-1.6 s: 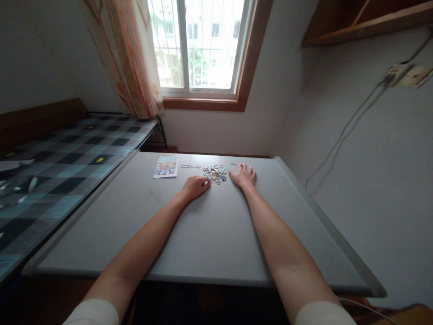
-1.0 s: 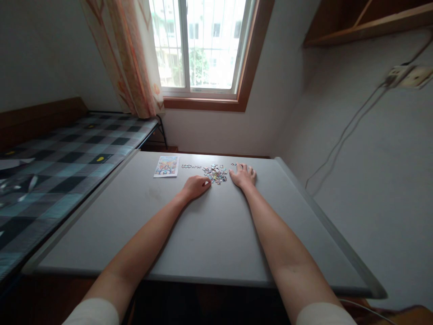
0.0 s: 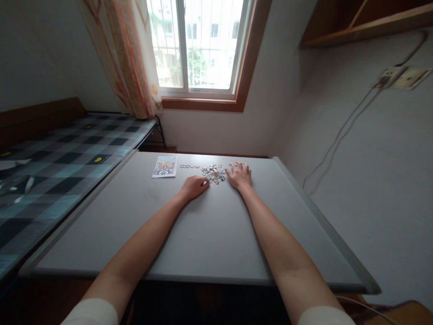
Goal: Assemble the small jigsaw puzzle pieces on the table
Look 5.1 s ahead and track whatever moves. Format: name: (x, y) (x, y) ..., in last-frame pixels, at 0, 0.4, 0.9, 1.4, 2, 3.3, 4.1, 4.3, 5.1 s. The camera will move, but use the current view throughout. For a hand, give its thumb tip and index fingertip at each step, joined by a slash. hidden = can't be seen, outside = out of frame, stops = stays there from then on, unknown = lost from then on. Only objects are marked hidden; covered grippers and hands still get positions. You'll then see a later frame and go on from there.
small jigsaw puzzle piece: hidden hidden hidden hidden (223, 175) (231, 180) (231, 181) (230, 181) (215, 182)
right hand: (227, 169)/(232, 164) (225, 170)/(229, 165) (229, 169)/(237, 165) (229, 169)/(236, 163) (223, 178)/(222, 173) (231, 182)/(232, 182) (231, 183)/(234, 183) (231, 183)/(232, 181) (216, 183)/(214, 181)

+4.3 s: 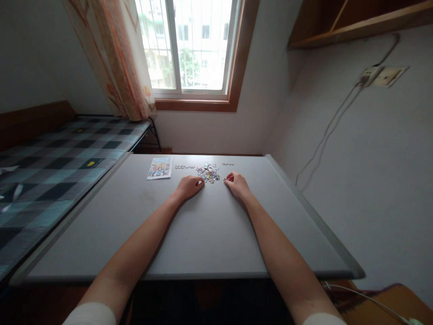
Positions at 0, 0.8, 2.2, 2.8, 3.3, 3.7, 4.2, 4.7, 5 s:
small jigsaw puzzle piece: (225, 180) (210, 182) stops
right hand: (226, 181)/(226, 179) (211, 182)/(210, 180) (213, 183)/(211, 183) stops

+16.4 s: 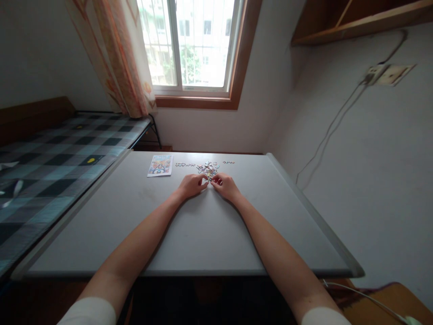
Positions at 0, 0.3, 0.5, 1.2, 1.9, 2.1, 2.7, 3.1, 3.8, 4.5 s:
small jigsaw puzzle piece: hidden hidden hidden hidden hidden hidden hidden hidden (209, 182) (189, 169)
left hand: (207, 183)/(207, 181) (207, 183)/(207, 181) (208, 183)/(207, 181) (208, 182)/(207, 181) (207, 182)/(207, 181) (207, 182)/(208, 180) (207, 182)/(208, 180) (207, 182)/(208, 180) (209, 184)/(208, 180) (189, 170)/(187, 169)

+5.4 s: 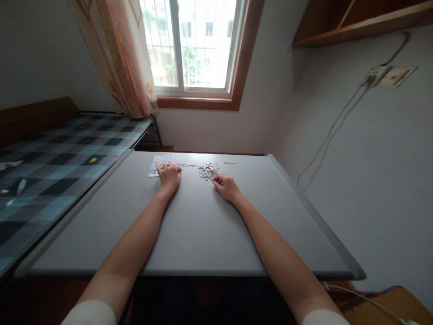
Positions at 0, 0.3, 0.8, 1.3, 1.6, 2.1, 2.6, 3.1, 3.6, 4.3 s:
left hand: (179, 170)/(181, 171) (178, 172)/(180, 171) (178, 171)/(179, 168) (180, 172)/(180, 171) (181, 172)/(180, 171) (176, 170)/(175, 168) (200, 180)/(195, 187) stops
right hand: (214, 182)/(212, 183) (214, 182)/(212, 183) (214, 182)/(212, 183) (214, 182)/(213, 183) (214, 182)/(213, 183) (214, 182)/(213, 183) (222, 178)/(218, 175) (218, 181)/(218, 176) (221, 179)/(221, 178) (223, 178)/(221, 178)

